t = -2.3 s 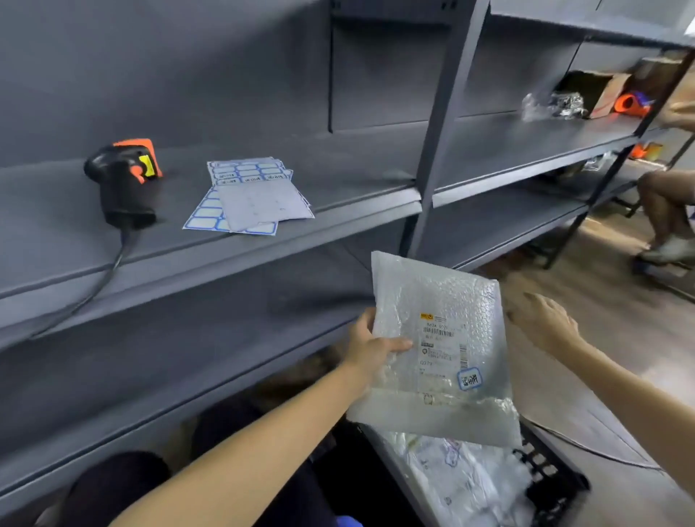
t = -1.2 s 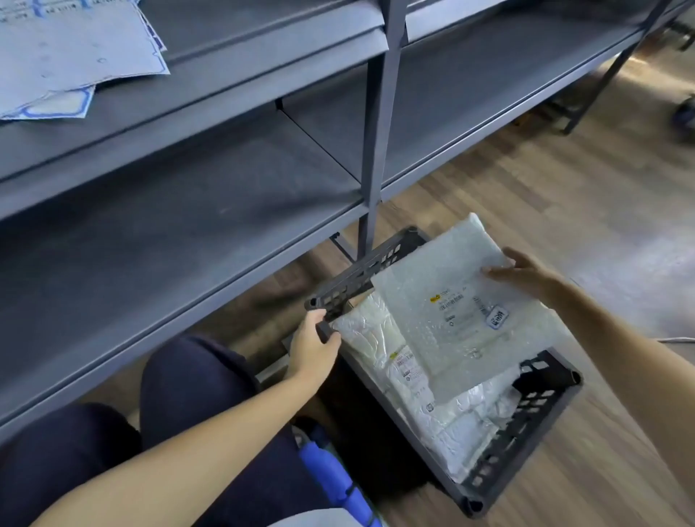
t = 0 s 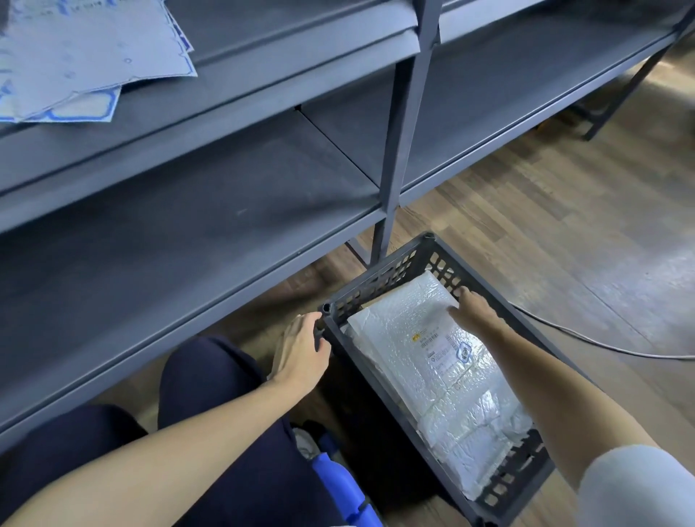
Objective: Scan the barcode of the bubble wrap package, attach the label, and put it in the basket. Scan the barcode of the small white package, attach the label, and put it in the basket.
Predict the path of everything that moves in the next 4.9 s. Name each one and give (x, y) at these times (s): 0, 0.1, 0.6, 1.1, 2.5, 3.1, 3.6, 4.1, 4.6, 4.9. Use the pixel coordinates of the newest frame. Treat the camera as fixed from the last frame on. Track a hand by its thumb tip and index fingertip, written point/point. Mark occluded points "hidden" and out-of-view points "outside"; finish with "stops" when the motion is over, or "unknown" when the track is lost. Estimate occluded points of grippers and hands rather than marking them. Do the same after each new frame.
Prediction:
large bubble wrap package with yellow logo: (429, 356) (400, 376) (400, 376) (400, 376) hidden hidden hidden hidden hidden hidden
left hand: (320, 335)/(319, 310) (317, 335)/(316, 309) (250, 311)/(243, 280) outside outside outside outside outside outside outside
right hand: (448, 307)/(458, 292) (452, 305)/(462, 292) (335, 260)/(336, 239) (22, 353)/(44, 304) outside outside outside outside outside outside

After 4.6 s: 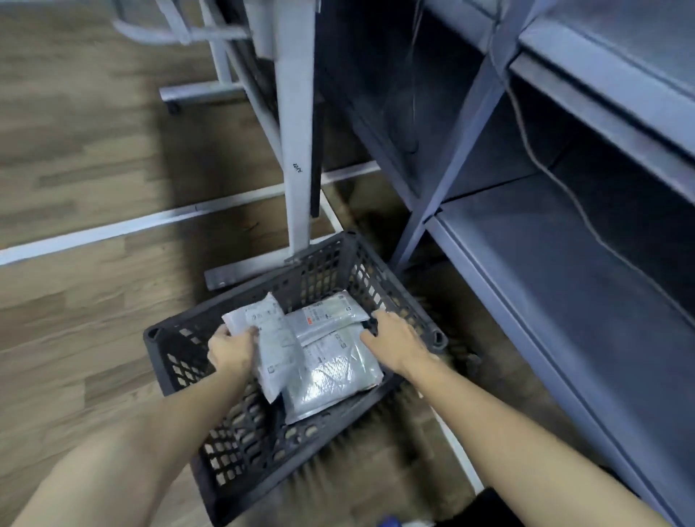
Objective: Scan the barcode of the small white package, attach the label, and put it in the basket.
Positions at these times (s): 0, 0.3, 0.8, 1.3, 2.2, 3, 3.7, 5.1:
small white package: (267, 343) (316, 302) (585, 158) outside hidden hidden hidden outside
left hand: (254, 326)/(247, 329) (291, 271)/(282, 267) (575, 45)/(557, 59) unknown
right hand: (363, 329)/(374, 316) (408, 303)/(419, 285) outside unknown

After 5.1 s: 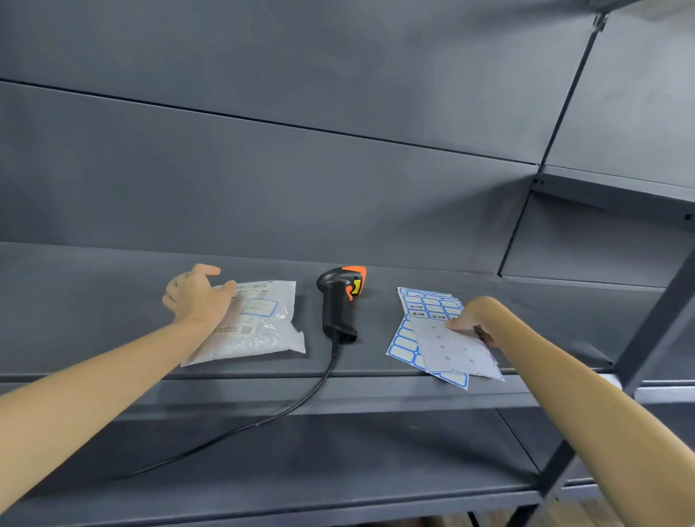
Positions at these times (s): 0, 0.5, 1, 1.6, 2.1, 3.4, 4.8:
partly used sheet of blue-bordered labels: (447, 335) (459, 331) (362, 256) (237, 294) (231, 304) (158, 325) (239, 299)
small blue-bordered handwritten label: hidden hidden (381, 207) (264, 253) (256, 262) (264, 282) hidden
left hand: (230, 280)/(214, 272) (241, 276)/(233, 265) (263, 241)/(261, 250) (241, 265)/(244, 252) (235, 270)/(240, 257) (145, 279)/(146, 284) (229, 261)/(238, 248)
right hand: (446, 326)/(467, 324) (450, 318)/(479, 308) (365, 234)/(370, 223) (263, 268)/(270, 230) (259, 264)/(254, 253) (260, 283)/(260, 288) (268, 256)/(270, 257)

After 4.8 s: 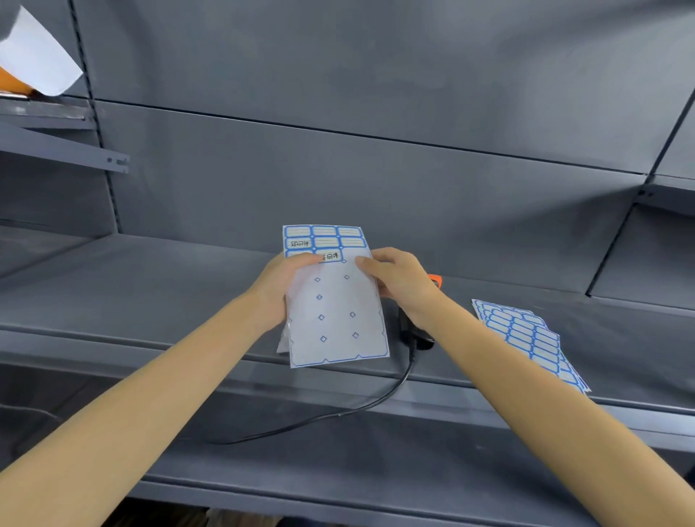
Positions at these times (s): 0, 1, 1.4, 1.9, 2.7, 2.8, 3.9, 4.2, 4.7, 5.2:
small white package: (283, 339) (333, 319) (338, 320) (501, 325) outside outside outside outside outside outside
partly used sheet of blue-bordered labels: (332, 297) (523, 349) stops
small blue-bordered handwritten label: hidden (342, 307) (351, 308) (521, 318) outside outside outside outside outside outside
left hand: (324, 262)/(330, 250) (319, 306)/(287, 293) (323, 312)/(303, 303) (465, 303)/(448, 280) outside outside outside outside outside outside
right hand: (358, 259)/(357, 260) (539, 338)/(553, 339) (515, 311)/(518, 296) (567, 317)/(569, 285) outside outside outside outside outside outside

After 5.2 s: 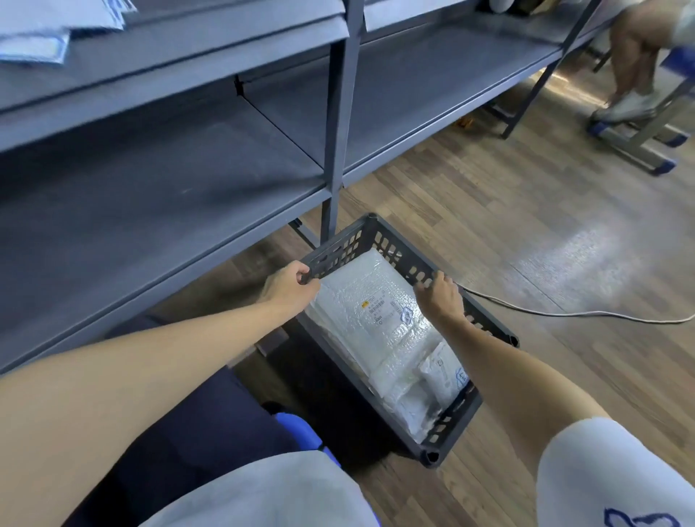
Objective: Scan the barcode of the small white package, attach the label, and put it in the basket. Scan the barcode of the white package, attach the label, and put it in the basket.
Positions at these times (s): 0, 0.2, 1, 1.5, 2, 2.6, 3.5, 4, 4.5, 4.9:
left hand: (317, 276)/(307, 265) (321, 251)/(311, 239) outside unknown
right hand: (420, 283)/(432, 278) (404, 221)/(416, 211) outside unknown

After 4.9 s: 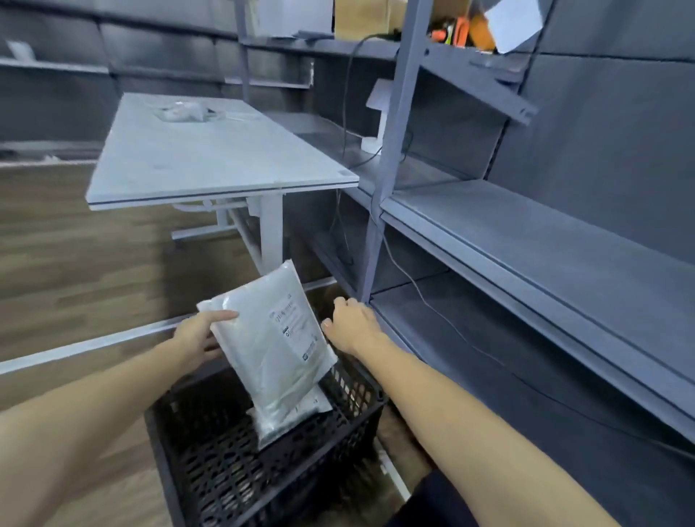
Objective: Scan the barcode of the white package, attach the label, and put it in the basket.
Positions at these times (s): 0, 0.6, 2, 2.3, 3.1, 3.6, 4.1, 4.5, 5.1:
white padded package: (271, 339) (408, 240) outside outside outside outside outside outside outside
left hand: (240, 318)/(230, 314) (387, 142)/(365, 167) outside/(664, 217) outside/(661, 237) outside outside outside outside outside
right hand: (330, 316)/(340, 305) (524, 211)/(535, 203) outside outside outside outside outside outside outside

